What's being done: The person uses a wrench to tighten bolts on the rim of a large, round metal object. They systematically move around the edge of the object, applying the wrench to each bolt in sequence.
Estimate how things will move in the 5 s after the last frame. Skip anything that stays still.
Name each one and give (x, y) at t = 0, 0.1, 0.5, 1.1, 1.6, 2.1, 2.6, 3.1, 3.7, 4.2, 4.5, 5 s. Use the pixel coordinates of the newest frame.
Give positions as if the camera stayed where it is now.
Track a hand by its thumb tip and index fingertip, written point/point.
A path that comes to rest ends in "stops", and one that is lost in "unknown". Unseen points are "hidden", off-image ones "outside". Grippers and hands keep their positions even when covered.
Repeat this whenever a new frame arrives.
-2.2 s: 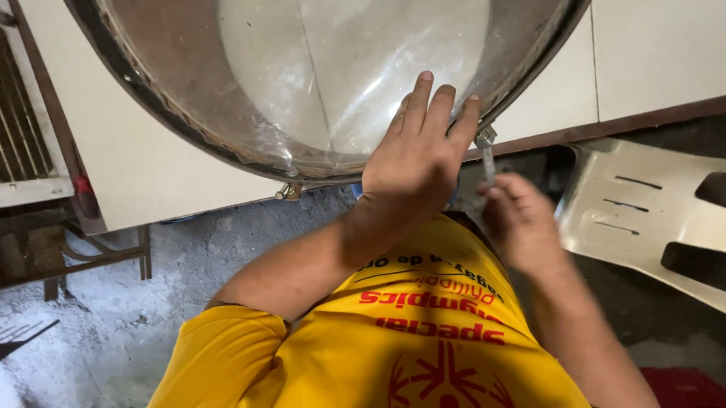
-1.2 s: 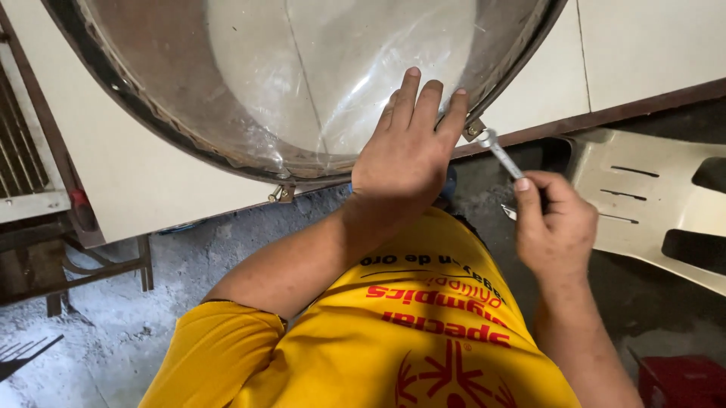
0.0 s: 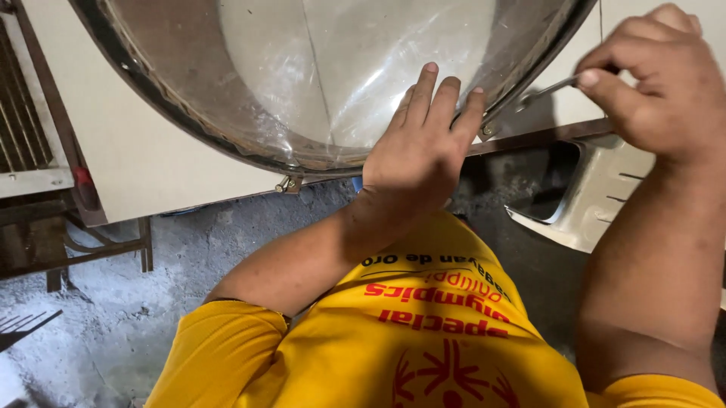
silver open-end wrench: (561, 85) (559, 113) (517, 162) (489, 165) (533, 99) (509, 160) (496, 158) (489, 153) (551, 103) (516, 155) (507, 154) (492, 154)
large round drum with clear head: (335, 61) (328, 56) (323, 49) (317, 54) (328, 58) (320, 52) (317, 49) (319, 61) (328, 69) (317, 57) stops
left hand: (445, 123)/(475, 89) (444, 122)/(476, 90) (460, 117)/(480, 89) (452, 120)/(477, 87) (443, 129)/(479, 89) (448, 120)/(482, 91) (456, 131)/(482, 89) (456, 129)/(480, 89) (441, 162)/(478, 90) (440, 133)/(478, 96) (429, 148)/(479, 94) (443, 122)/(480, 96)
right hand: (577, 82)/(579, 84) (580, 109)/(580, 110) (530, 183)/(530, 157) (494, 190)/(500, 160) (563, 98)/(526, 94) (523, 187)/(522, 166) (495, 201)/(500, 165) (477, 197)/(490, 158) (594, 107)/(559, 94) (541, 180)/(529, 155) (522, 193)/(517, 160) (489, 202)/(495, 164)

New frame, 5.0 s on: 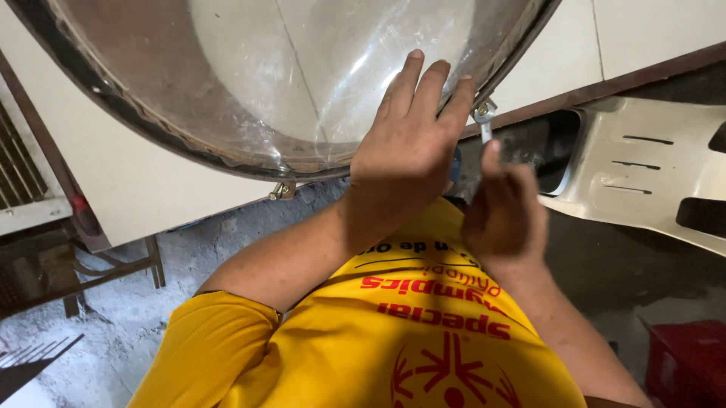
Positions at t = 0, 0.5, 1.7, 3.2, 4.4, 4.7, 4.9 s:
silver open-end wrench: (487, 135) (522, 78) (494, 130) (492, 135) (491, 132) (514, 92) (531, 64)
left hand: (428, 110)/(466, 77) (417, 130)/(462, 77) (417, 121)/(462, 76) (437, 115)/(462, 74) (460, 158)/(462, 171) (451, 217)/(464, 212) (469, 214)/(480, 203)
right hand: (488, 186)/(490, 146) (584, 70)/(538, 64) (517, 180)/(502, 139) (505, 168)/(498, 147) (495, 159)/(502, 135) (563, 99)/(524, 81) (559, 60)/(514, 71)

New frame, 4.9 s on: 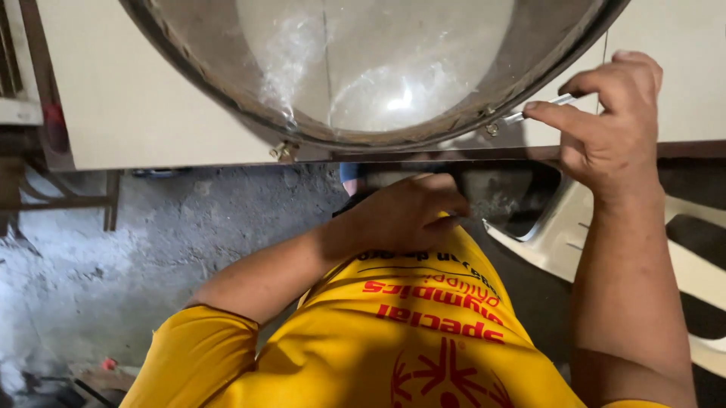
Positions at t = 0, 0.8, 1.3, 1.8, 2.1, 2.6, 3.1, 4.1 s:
silver open-end wrench: (544, 108) (526, 160) (494, 165) (509, 149) (535, 115) (513, 164) (493, 166) (551, 121)
large round drum with clear head: (372, 50) (397, 77) (365, 49) (343, 40) (355, 44) (363, 35) (354, 34) (370, 52)
left hand: (456, 226)/(467, 219) (455, 154)/(473, 123) (445, 179)/(474, 120) (432, 146)/(466, 118) (423, 153)/(471, 121) (434, 144)/(472, 121) (442, 141)/(474, 122) (426, 154)/(466, 121)
right hand: (568, 112)/(529, 110) (540, 180)/(544, 167) (489, 210)/(500, 175) (518, 207)/(521, 154) (564, 136)/(542, 115) (525, 188)/(523, 173) (489, 202)/(493, 178) (586, 133)/(566, 114)

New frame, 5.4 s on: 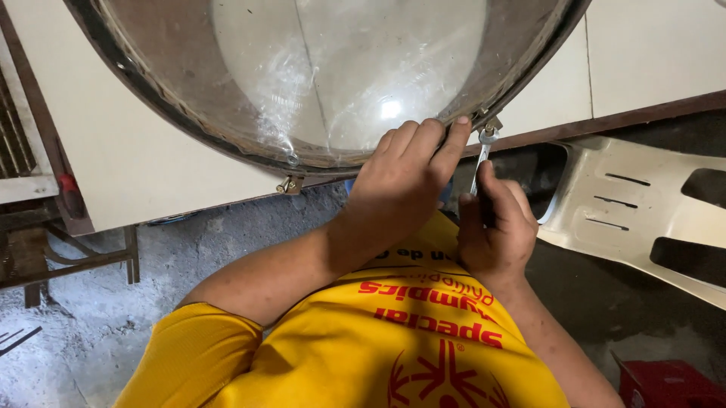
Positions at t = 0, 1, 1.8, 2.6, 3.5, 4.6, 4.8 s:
silver open-end wrench: (481, 165) (470, 163) (523, 115) (491, 161) (517, 103) (482, 154) (474, 157)
large round drum with clear head: (329, 59) (324, 73) (336, 87) (321, 67) (331, 69) (314, 68) (319, 74)
left hand: (428, 145)/(460, 119) (438, 152)/(456, 120) (430, 173)/(458, 124) (434, 139)/(464, 121) stops
right hand: (476, 195)/(488, 169) (464, 179)/(485, 161) (540, 117)/(530, 104) (495, 190)/(500, 166) (563, 111)/(518, 100) (468, 208)/(485, 165) (463, 204)/(481, 156)

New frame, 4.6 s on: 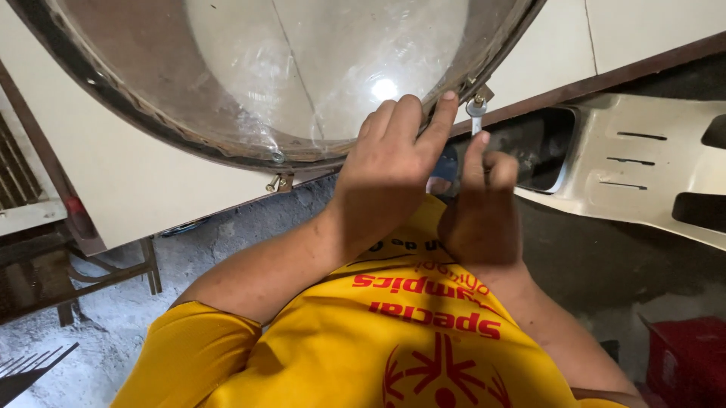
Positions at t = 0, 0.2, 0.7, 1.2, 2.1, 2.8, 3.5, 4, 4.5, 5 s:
silver open-end wrench: (476, 128) (467, 133) (508, 95) (524, 107) (471, 126) (547, 67) (493, 131) (510, 90) (522, 114) (484, 129)
large round drum with clear head: (281, 57) (287, 63) (318, 72) (305, 58) (261, 54) (305, 66) (319, 79) (330, 74) (326, 65) (320, 71)
left hand: (423, 122)/(446, 94) (423, 117)/(448, 91) (418, 119)/(448, 92) (394, 126)/(449, 91) (430, 116)/(464, 72) (438, 125)/(463, 70) (445, 127)/(467, 70) (445, 128)/(468, 73) (445, 130)/(466, 74) (440, 132)/(464, 75)
right hand: (467, 188)/(480, 139) (461, 184)/(474, 131) (562, 119)/(514, 89) (577, 137)/(540, 98) (473, 167)/(482, 125) (594, 91)/(552, 60) (511, 159)/(505, 125) (545, 124)/(509, 75) (533, 131)/(533, 91) (480, 104)/(482, 94)

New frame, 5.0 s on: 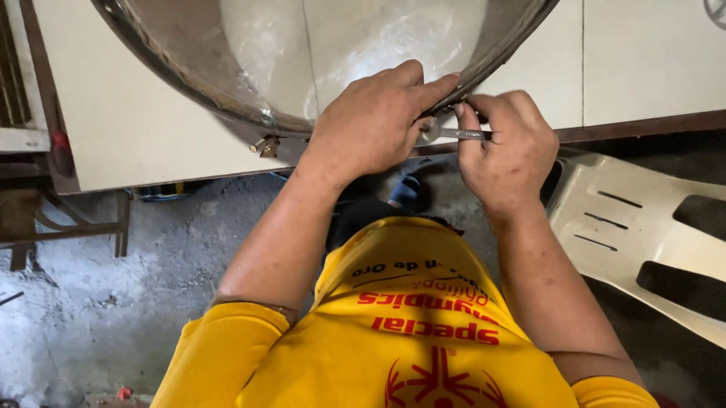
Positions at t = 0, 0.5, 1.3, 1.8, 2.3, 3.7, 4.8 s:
silver open-end wrench: (465, 134) (466, 129) (472, 127) (468, 122) (467, 124) (472, 112) (468, 113)
large round drum with clear head: (327, 45) (336, 58) (342, 65) (344, 66) (338, 48) (337, 35) (332, 40)
left hand: (425, 128)/(455, 79) (424, 130)/(451, 81) (430, 129)/(453, 86) (425, 126)/(451, 89) (412, 122)/(452, 80) (416, 115)/(439, 93) (407, 116)/(438, 94)

